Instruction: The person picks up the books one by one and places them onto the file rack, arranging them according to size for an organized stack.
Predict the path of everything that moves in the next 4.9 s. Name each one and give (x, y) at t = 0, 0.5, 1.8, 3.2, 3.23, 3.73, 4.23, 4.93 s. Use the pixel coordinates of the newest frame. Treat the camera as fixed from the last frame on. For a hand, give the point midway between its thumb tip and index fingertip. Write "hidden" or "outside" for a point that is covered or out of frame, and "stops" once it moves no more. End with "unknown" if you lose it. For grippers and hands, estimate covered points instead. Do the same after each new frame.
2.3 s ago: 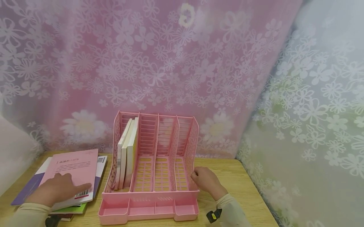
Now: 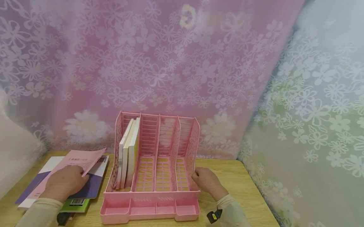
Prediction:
pink illustrated book: (68, 169) (69, 167) (84, 144) (76, 160) (76, 160) (78, 160) (79, 161) (83, 161)
left hand: (90, 178) (87, 174) (78, 152) (78, 168) (78, 168) (75, 163) (80, 165) (82, 170)

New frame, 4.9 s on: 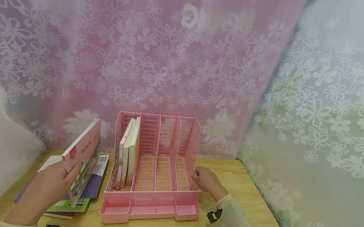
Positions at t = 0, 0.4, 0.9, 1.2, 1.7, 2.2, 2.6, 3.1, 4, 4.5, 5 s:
pink illustrated book: (83, 161) (84, 161) (83, 160) (83, 158) (86, 157) (85, 156) (83, 156) (74, 142) (58, 121) (92, 135) (124, 139)
left hand: (83, 169) (84, 164) (84, 163) (82, 165) (85, 167) (84, 158) (82, 159) (76, 155) (55, 146) (89, 159) (122, 157)

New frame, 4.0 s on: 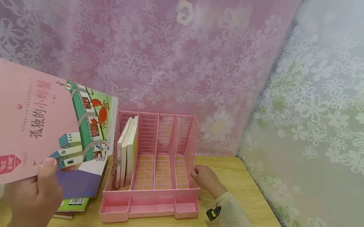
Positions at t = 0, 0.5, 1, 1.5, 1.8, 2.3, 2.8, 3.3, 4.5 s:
pink illustrated book: (52, 121) (87, 135) (120, 138) (131, 142) (128, 142) (135, 146) (139, 151) (145, 156) (140, 157)
left hand: (51, 147) (85, 159) (119, 156) (130, 158) (128, 158) (134, 161) (139, 166) (144, 167) (134, 156)

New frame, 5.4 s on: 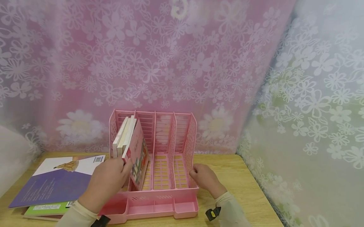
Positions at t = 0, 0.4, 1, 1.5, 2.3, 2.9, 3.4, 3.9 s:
pink illustrated book: (137, 154) (141, 152) (137, 150) (144, 150) (152, 149) stops
left hand: (132, 168) (137, 163) (140, 160) (145, 155) (154, 160) (153, 160) (129, 166) (106, 175)

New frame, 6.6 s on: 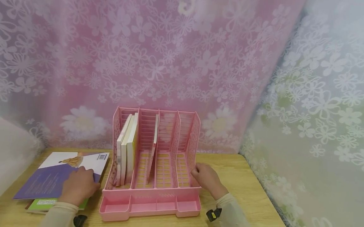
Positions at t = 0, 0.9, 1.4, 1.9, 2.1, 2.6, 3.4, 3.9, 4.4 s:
purple and white book: (64, 175) (70, 170) (69, 168) (63, 173) (62, 175) (67, 174) stops
left hand: (101, 182) (94, 188) (80, 188) unknown

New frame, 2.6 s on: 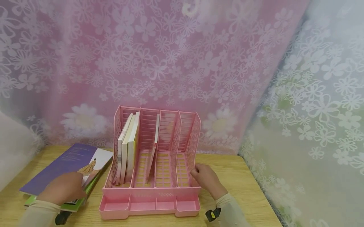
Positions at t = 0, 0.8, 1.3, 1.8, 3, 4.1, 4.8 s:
purple and white book: (68, 172) (67, 171) (68, 172) (69, 172) (76, 141) (67, 145) (45, 124)

